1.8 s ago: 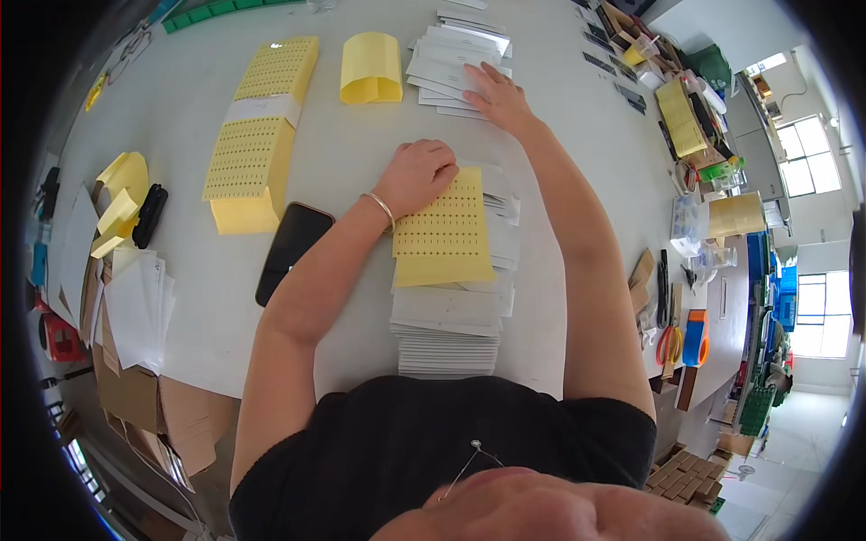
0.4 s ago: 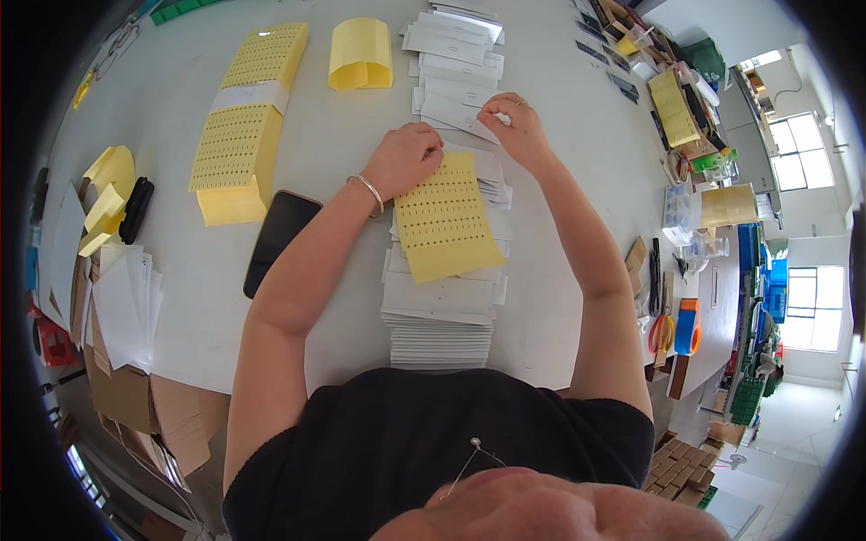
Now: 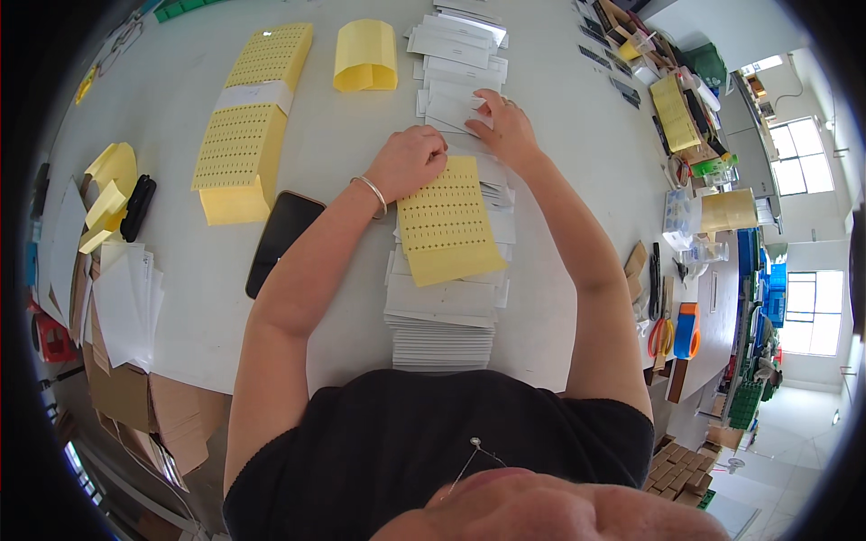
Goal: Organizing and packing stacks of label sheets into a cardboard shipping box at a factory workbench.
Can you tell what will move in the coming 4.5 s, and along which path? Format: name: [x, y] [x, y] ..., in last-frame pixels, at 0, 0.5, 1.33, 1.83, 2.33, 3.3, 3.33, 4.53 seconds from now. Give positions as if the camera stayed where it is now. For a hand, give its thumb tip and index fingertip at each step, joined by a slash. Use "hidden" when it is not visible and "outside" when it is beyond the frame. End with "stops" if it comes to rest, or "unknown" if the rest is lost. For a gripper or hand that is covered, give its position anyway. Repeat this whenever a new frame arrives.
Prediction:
thin white-backed panel: [456, 115] [468, 147] hidden hidden hidden hidden hidden hidden
thin white-backed panel: hidden [463, 93] [463, 93] [463, 93] [463, 93] [463, 93] [463, 93] [451, 131]
left hand: [439, 156]/[430, 158] [447, 160]/[443, 159] [441, 159]/[439, 162] [444, 161]/[441, 165] [444, 156]/[441, 157] [435, 151]/[435, 142] stops
right hand: [471, 124]/[477, 101] [483, 166]/[477, 160] [483, 123]/[483, 120] [486, 142]/[484, 114] [473, 147]/[468, 142] [471, 93]/[472, 87] [471, 93]/[471, 86] [450, 160]/[450, 155]

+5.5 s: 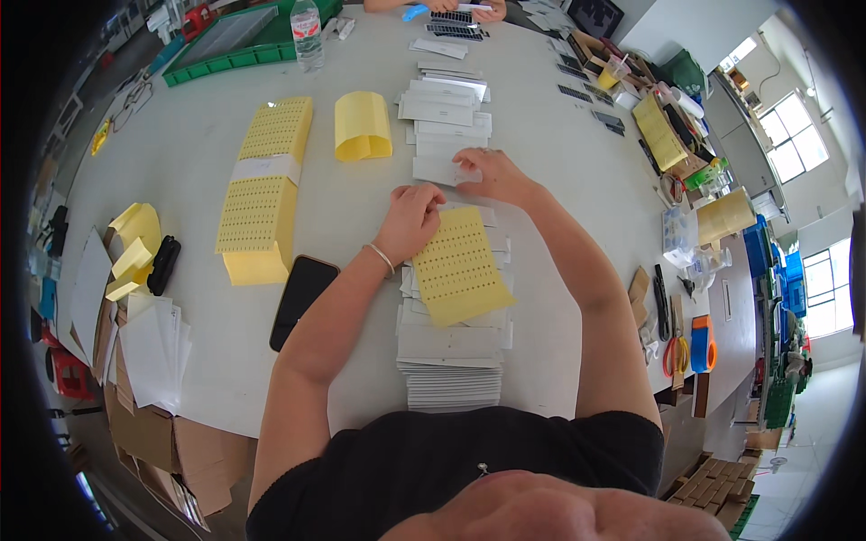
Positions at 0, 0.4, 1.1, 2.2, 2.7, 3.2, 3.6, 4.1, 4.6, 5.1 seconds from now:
yellow sticker sheet: [457, 266] [458, 267] [472, 255] [472, 257] [473, 261] [473, 257] stops
thin white-backed panel: [447, 170] [448, 201] [442, 198] hidden hidden hidden hidden hidden hidden hidden
thin white-backed panel: hidden [446, 168] [446, 168] [447, 168] [453, 199] hidden hidden hidden hidden hidden
thin white-backed panel: hidden hidden hidden hidden [454, 154] [454, 154] [452, 151] [453, 191] hidden hidden
left hand: [431, 212]/[434, 203] [435, 213]/[434, 202] [438, 206]/[436, 210] [442, 208]/[437, 209] [442, 205]/[438, 208] [442, 204]/[437, 209] [443, 204]/[436, 209] [443, 204]/[433, 207] stops
right hand: [464, 188]/[456, 163] [459, 200]/[452, 198] [459, 199]/[458, 192] [466, 182]/[464, 158] [458, 201]/[454, 196] [470, 148]/[471, 147] [466, 163]/[463, 138] [467, 188]/[463, 184] [450, 198]/[452, 194] [468, 162]/[470, 161]

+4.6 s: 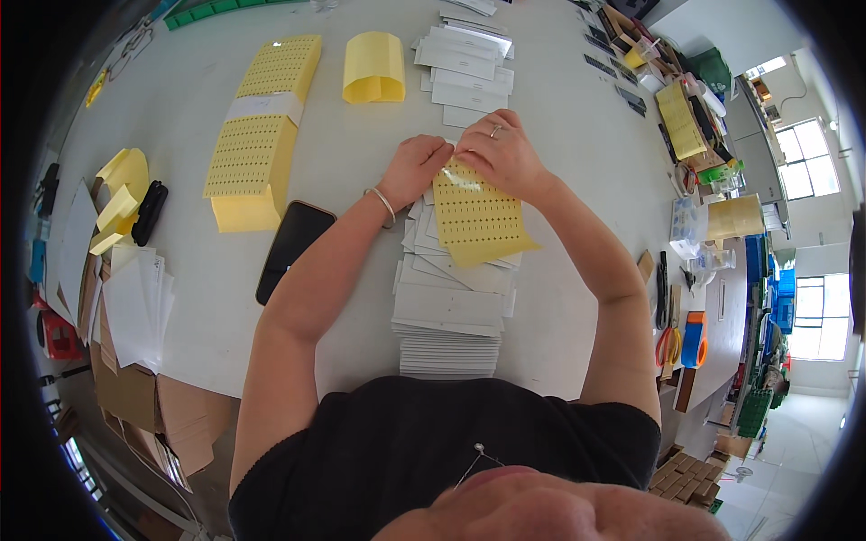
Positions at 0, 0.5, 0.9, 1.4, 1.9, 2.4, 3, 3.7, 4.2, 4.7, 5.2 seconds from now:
yellow sticker sheet: [479, 212] [479, 212] [481, 218] [477, 202] [480, 206] [485, 201] [486, 206] [483, 198] [484, 193] [488, 201] [481, 200]
thin white-backed panel: [468, 118] [468, 118] [467, 143] [457, 138] hidden hidden hidden hidden hidden hidden hidden
thin white-backed panel: [468, 97] [468, 97] [468, 97] [468, 97] [468, 97] [468, 97] [460, 118] [457, 137] stops
right hand: [464, 153]/[466, 149] [484, 118]/[486, 118] [490, 143]/[484, 139] [473, 139]/[468, 130] [454, 153]/[457, 148] [485, 94]/[486, 94] [472, 131]/[476, 112] [468, 146]/[470, 144] [465, 121]/[466, 120] [461, 63]/[461, 57] [466, 98]/[473, 73]

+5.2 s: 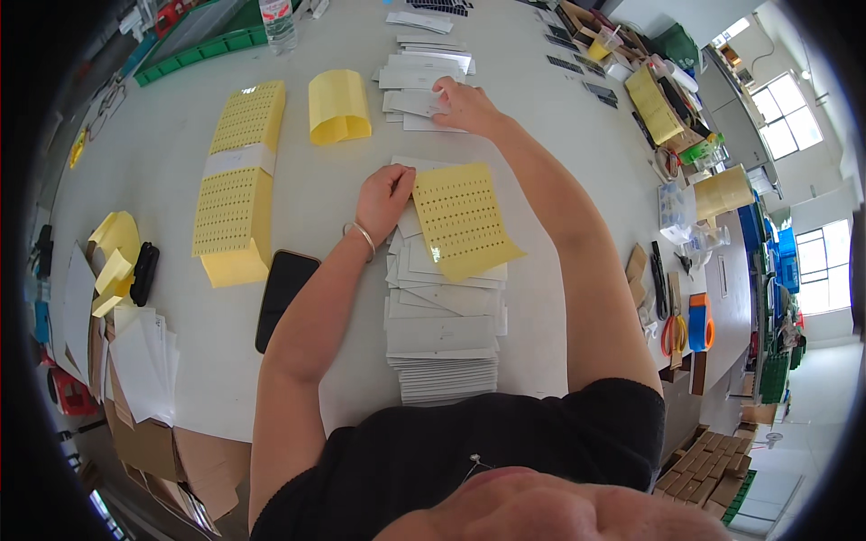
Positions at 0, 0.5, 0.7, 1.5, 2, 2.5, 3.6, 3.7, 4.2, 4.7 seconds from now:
yellow sticker sheet: [461, 220] [456, 225] [459, 227] [460, 222] [456, 226] [443, 195] [450, 199] [451, 200] [450, 209] [441, 244]
thin white-backed panel: [417, 103] [435, 162] [426, 168] hidden hidden hidden hidden hidden hidden hidden
thin white-backed panel: hidden [434, 99] [434, 99] [422, 99] [420, 154] hidden hidden hidden hidden hidden
left hand: [410, 174]/[410, 178] [405, 169]/[411, 173] [405, 168]/[413, 173] [410, 169]/[410, 176] [410, 172]/[408, 176] [358, 157]/[361, 163] [407, 180]/[404, 153] [409, 180]/[407, 156] [407, 172]/[404, 165] [430, 186]/[426, 177]
right hand: [434, 120]/[437, 93] [430, 168]/[428, 161] [423, 181]/[424, 171] [425, 116]/[424, 101] [440, 159]/[438, 144] [443, 168]/[449, 131] [462, 176]/[459, 151] [463, 176]/[460, 154] [466, 167]/[466, 161] [450, 182]/[449, 180]

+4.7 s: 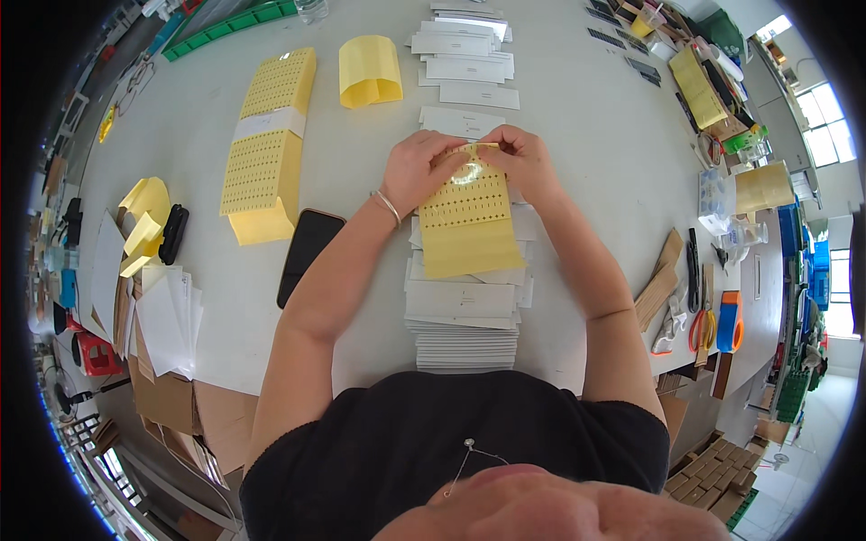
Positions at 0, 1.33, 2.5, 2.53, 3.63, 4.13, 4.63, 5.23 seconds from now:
yellow sticker sheet: [467, 210] [467, 213] [328, 118] [326, 120] [341, 151] stops
stack of thin white-backed panels: [464, 345] [464, 345] [464, 345] [464, 345] [465, 347] [448, 339] [433, 331] [477, 368]
thin white-backed panel: [479, 96] [475, 93] [512, 256] [505, 266] hidden hidden hidden hidden
left hand: [459, 151]/[456, 142] [463, 157]/[452, 161] [303, 108]/[303, 106] [295, 115]/[294, 114] [425, 312]/[427, 269] [403, 314]/[401, 264] [387, 316]/[385, 254] [421, 356]/[437, 305]
right hand: [480, 148]/[480, 147] [486, 90]/[487, 87] [542, 232]/[539, 223] [530, 244]/[528, 236] [447, 306]/[455, 287] [432, 304]/[441, 283] [418, 303]/[425, 269] [479, 348]/[473, 317]

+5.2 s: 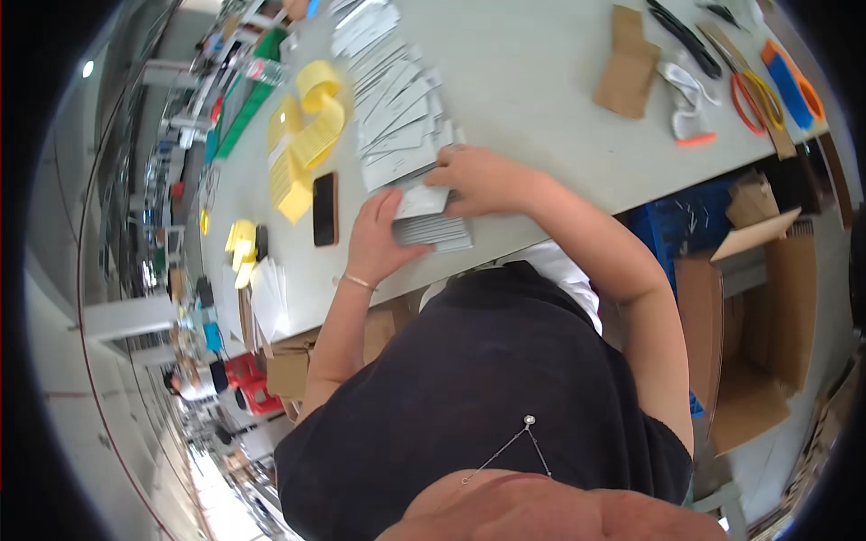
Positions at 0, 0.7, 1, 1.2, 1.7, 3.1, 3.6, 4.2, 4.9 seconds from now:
stack of thin white-backed panels: [430, 225] [420, 221] [413, 206] [419, 198] [426, 211] [421, 220] [423, 226] [399, 231] [403, 241]
left hand: [424, 248]/[399, 192] [434, 239]/[408, 190] [425, 235]/[412, 177] [421, 218]/[407, 187] [420, 234]/[407, 201] [433, 243]/[416, 194] [437, 253]/[420, 201] [422, 248]/[394, 199] [406, 255]/[407, 229]
right hand: [453, 215]/[434, 189] [476, 239]/[433, 193] [470, 216]/[442, 177] [465, 204]/[443, 163] [476, 224]/[454, 175] [441, 159]/[422, 140] [429, 152]/[419, 145] [430, 183]/[423, 158] [439, 235]/[443, 214]

